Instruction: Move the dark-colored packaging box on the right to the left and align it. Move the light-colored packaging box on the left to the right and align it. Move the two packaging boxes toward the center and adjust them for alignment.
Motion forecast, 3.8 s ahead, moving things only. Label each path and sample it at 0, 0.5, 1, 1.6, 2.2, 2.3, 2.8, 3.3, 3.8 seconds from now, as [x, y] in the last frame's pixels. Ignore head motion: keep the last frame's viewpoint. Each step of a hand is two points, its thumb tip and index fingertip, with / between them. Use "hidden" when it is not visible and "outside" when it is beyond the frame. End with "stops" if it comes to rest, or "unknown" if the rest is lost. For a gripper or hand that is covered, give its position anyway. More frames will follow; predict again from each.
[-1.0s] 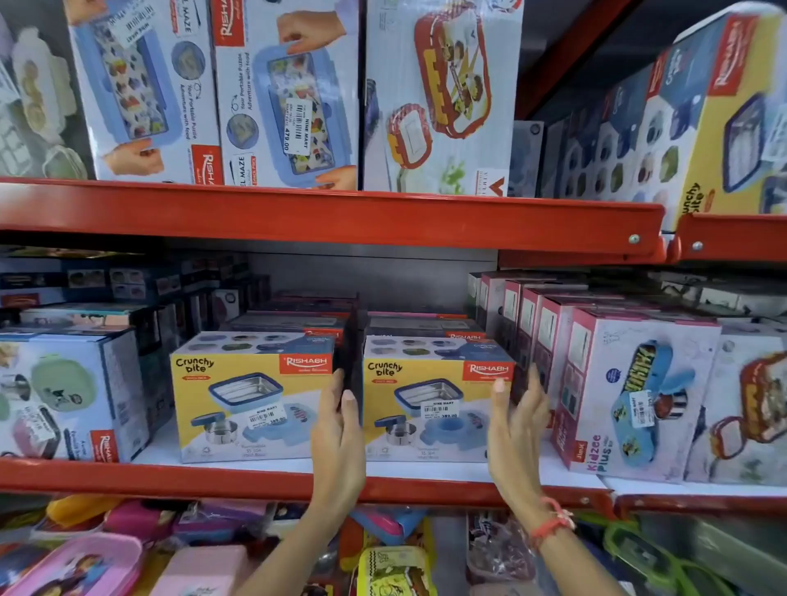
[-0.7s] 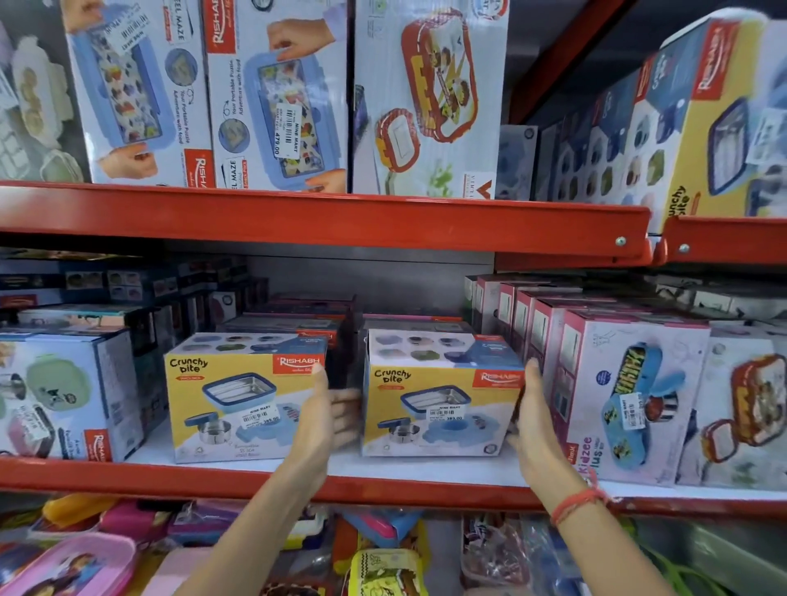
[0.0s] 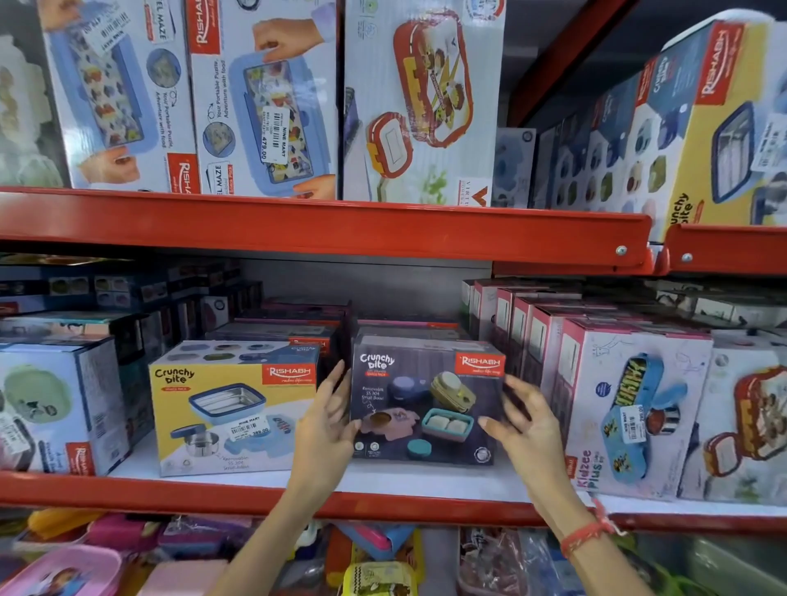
yellow and dark Crunchy Bite box: [427, 401] [415, 408] [398, 412] [398, 412] [398, 412] [398, 412] [398, 412] [398, 412] [411, 410]
yellow and dark Crunchy Bite box: [234, 408] [234, 408] [236, 410] [240, 387] [245, 405] [237, 405] [212, 420] stops
left hand: [355, 429]/[342, 369] [326, 420]/[336, 381] [136, 398]/[141, 385] [127, 356]/[149, 361] [157, 440]/[162, 395] [158, 417]/[145, 381] [69, 409]/[127, 386] [68, 420]/[102, 396] [342, 405]/[337, 380]
right hand: [481, 427]/[499, 380] [458, 409]/[481, 375] [292, 377]/[296, 388] [294, 364]/[312, 344] [280, 425]/[307, 374] [268, 413]/[310, 368] [260, 414]/[299, 378] [301, 417]/[309, 390] [467, 393]/[498, 378]

